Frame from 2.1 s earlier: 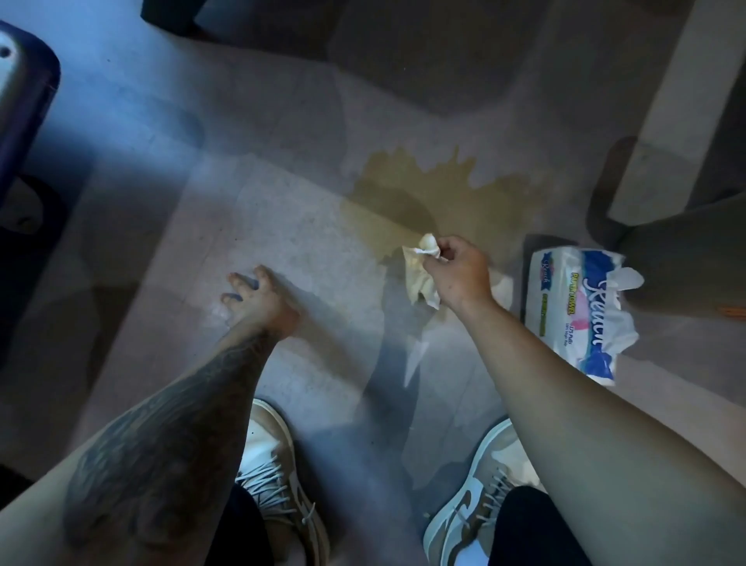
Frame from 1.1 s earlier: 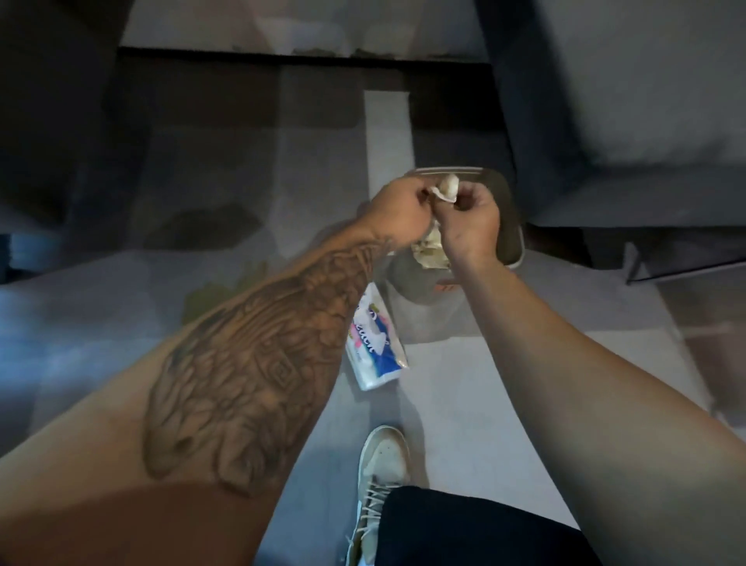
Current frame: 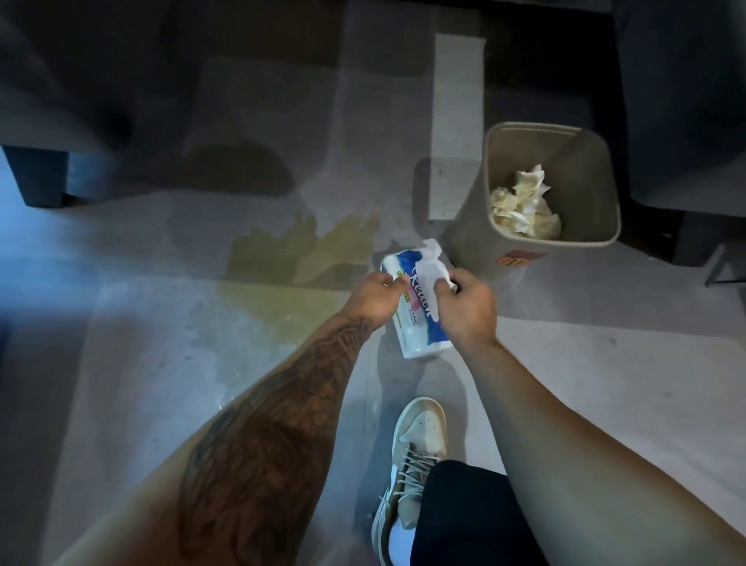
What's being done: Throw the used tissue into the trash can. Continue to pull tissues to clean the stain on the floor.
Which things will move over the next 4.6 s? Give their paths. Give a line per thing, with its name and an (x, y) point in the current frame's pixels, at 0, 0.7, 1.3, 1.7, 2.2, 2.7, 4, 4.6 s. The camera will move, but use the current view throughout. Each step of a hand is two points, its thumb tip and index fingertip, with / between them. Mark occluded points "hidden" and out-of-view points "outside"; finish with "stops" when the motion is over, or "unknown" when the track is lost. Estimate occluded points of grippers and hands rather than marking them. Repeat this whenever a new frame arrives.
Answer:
white paper tissues: (432, 272) (373, 266) (338, 295) (345, 292) (288, 305) (268, 326) (256, 273) (260, 272)
left hand: (406, 274)/(406, 289) (344, 242)/(343, 257) (322, 264)/(325, 285) (325, 262)/(327, 284) (268, 260)/(314, 292) (236, 315)/(245, 312) (243, 287)/(240, 262) (264, 269)/(250, 244)
right hand: (442, 279)/(435, 281) (419, 288)/(433, 275) (455, 266)/(447, 274) (420, 249)/(417, 243) (283, 287)/(279, 308) (294, 310)/(296, 317) (285, 273)/(278, 266) (290, 279)/(285, 266)

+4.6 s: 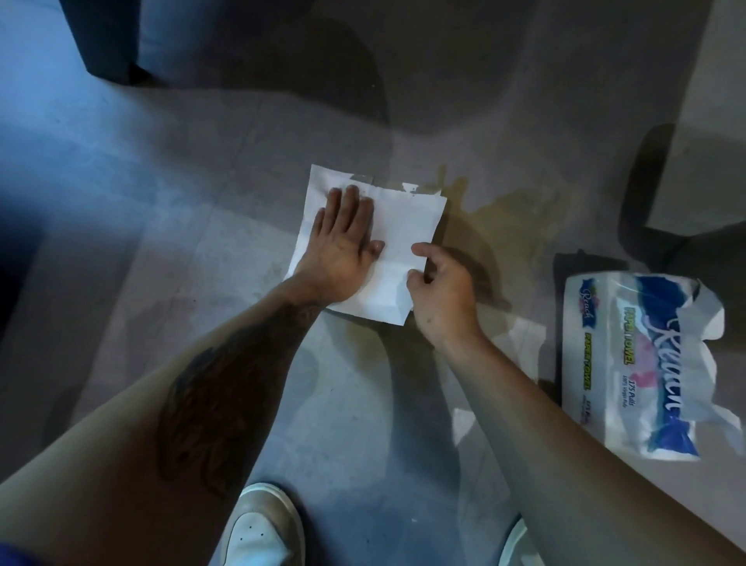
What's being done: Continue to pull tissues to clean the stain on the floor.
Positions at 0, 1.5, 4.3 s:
white paper tissues: (373, 245) (385, 320) (408, 324)
left hand: (378, 242)/(366, 198) (266, 351)/(222, 318) (289, 361)/(219, 312)
right hand: (416, 269)/(413, 246) (376, 344)/(390, 304) (408, 345)/(400, 306)

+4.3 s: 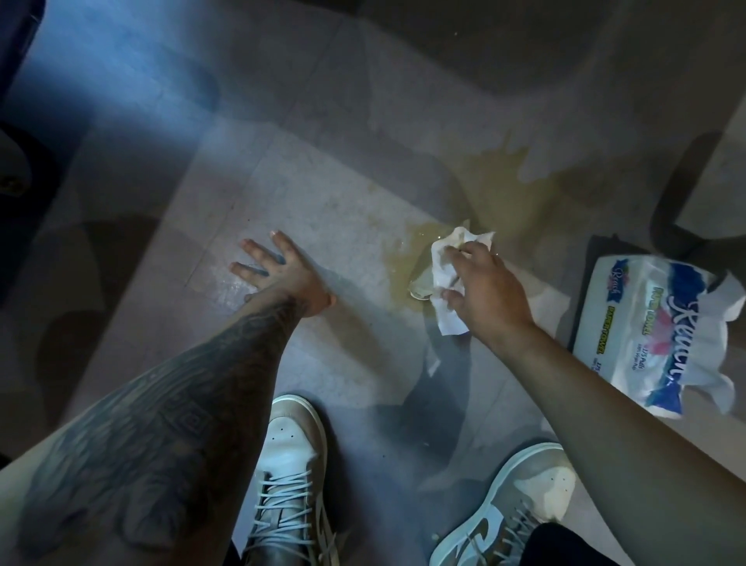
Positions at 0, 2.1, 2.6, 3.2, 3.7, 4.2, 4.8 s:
white paper tissues: (452, 275) (439, 252) (402, 210) (462, 262) (445, 282) (470, 273) (449, 251)
left hand: (334, 293)/(273, 235) (339, 287)/(270, 240) (338, 287)/(272, 236) (338, 289)/(273, 234) (346, 263)/(274, 229) (333, 294)/(274, 231) (331, 298)/(273, 233)
right hand: (449, 294)/(448, 258) (453, 279)/(446, 259) (411, 223)/(410, 211) (467, 287)/(475, 266) (462, 307)/(455, 284) (484, 298)/(483, 275) (463, 272)/(461, 253)

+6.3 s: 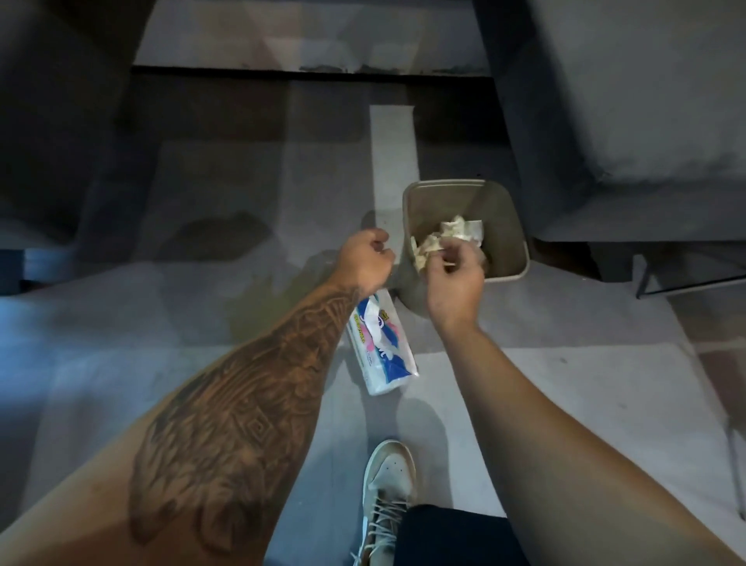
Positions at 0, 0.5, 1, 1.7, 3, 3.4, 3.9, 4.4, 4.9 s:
white paper tissues: hidden hidden (367, 310) (360, 332) (285, 334) (223, 329) (230, 379) (245, 302) (237, 315)
blue and white tissue pack: (381, 342) (372, 340) (359, 339) (375, 353) (366, 331) stops
left hand: (393, 252)/(388, 237) (345, 310)/(345, 329) (367, 303)/(374, 314) (349, 304)/(348, 303) (260, 330)/(252, 326) (186, 327)/(228, 332) (202, 368)/(211, 368) (203, 316)/(198, 295) (198, 337)/(204, 320)
right hand: (436, 256)/(436, 245) (374, 328)/(377, 337) (355, 329)/(351, 328) (383, 339)/(388, 319) (338, 309)/(333, 303) (219, 374)/(222, 352) (251, 362)/(255, 367) (271, 298)/(279, 283) (272, 306)/(271, 309)

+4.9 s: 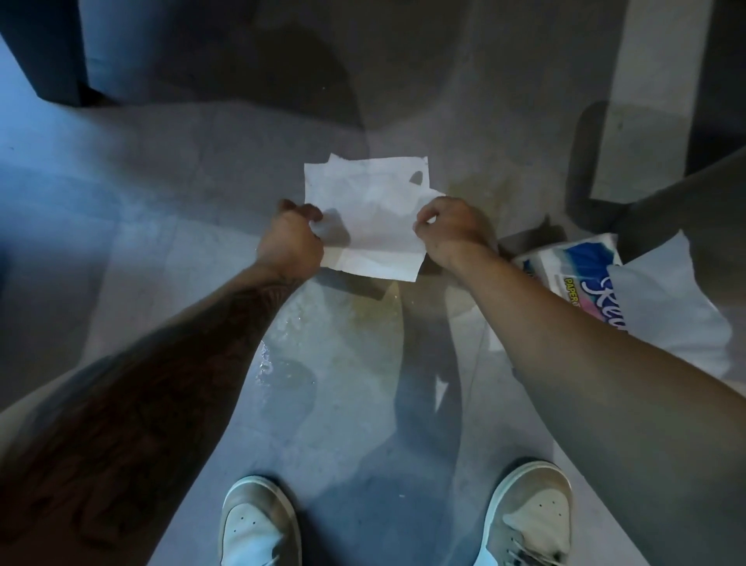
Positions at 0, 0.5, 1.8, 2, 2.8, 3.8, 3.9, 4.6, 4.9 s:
white paper tissues: (368, 217) (363, 249) (375, 288) (376, 290) (386, 240) (392, 229) (436, 181) (383, 264) (438, 200)
left hand: (309, 236)/(318, 212) (280, 234)/(266, 212) (283, 273)/(241, 213) (283, 272)/(241, 213) (277, 270)/(239, 213) (286, 273)/(242, 212) stops
right hand: (421, 219)/(419, 222) (395, 219)/(407, 199) (351, 304)/(357, 262) (364, 313)/(364, 269) (376, 226)/(373, 212) (411, 226)/(393, 205) (455, 177)/(441, 155) (399, 282)/(389, 272) (449, 206)/(439, 194)

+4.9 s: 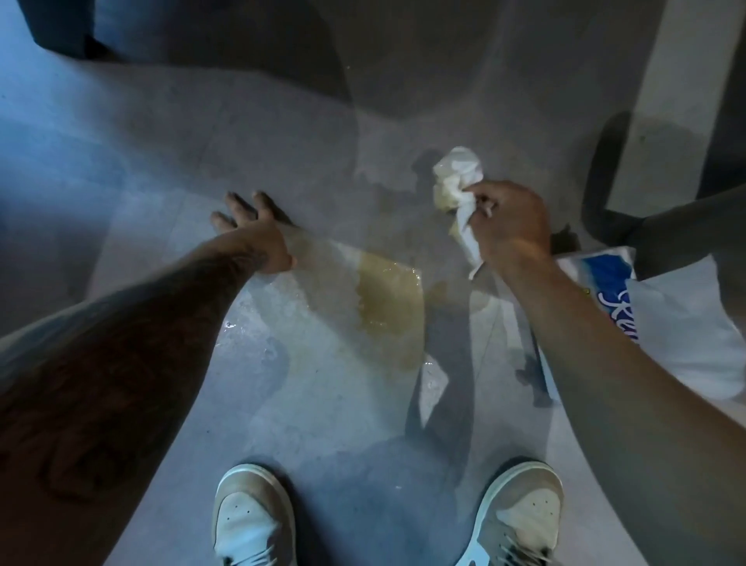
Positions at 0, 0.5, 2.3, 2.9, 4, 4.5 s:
white paper tissues: (460, 198) (381, 281) (364, 279) (355, 310) (370, 322) (350, 272)
left hand: (297, 259)/(254, 191) (298, 258)/(253, 191) (225, 280)/(202, 238) (242, 297)/(208, 229) (253, 280)/(208, 232) (248, 272)/(201, 229)
right hand: (472, 206)/(462, 192) (404, 302)/(390, 292) (375, 287)/(368, 271) (353, 333)/(345, 286) (379, 342)/(376, 299) (362, 274)/(349, 258)

